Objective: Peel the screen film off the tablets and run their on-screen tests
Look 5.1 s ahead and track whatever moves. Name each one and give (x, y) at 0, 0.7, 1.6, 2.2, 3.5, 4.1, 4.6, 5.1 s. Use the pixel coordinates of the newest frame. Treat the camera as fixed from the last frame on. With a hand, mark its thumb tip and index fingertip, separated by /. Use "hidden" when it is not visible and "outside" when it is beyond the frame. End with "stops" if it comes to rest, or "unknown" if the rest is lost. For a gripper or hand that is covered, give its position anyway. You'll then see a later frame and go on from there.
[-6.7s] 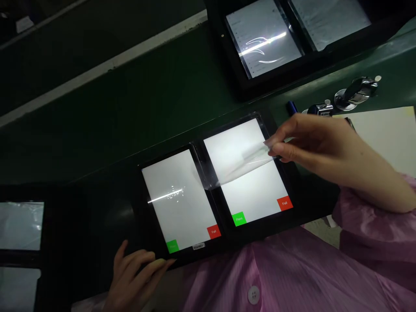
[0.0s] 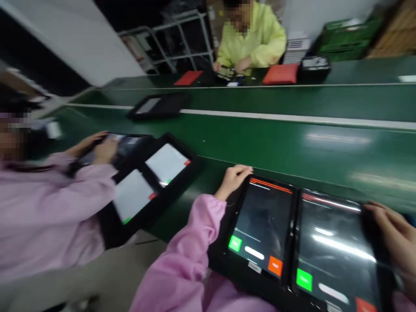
left hand: (252, 167)/(253, 174) (232, 230)/(225, 203) (253, 185)/(254, 179) (251, 188)/(254, 186) (248, 172)/(249, 177) (263, 208)/(270, 199) (272, 183)/(276, 181) (230, 262)/(224, 265)

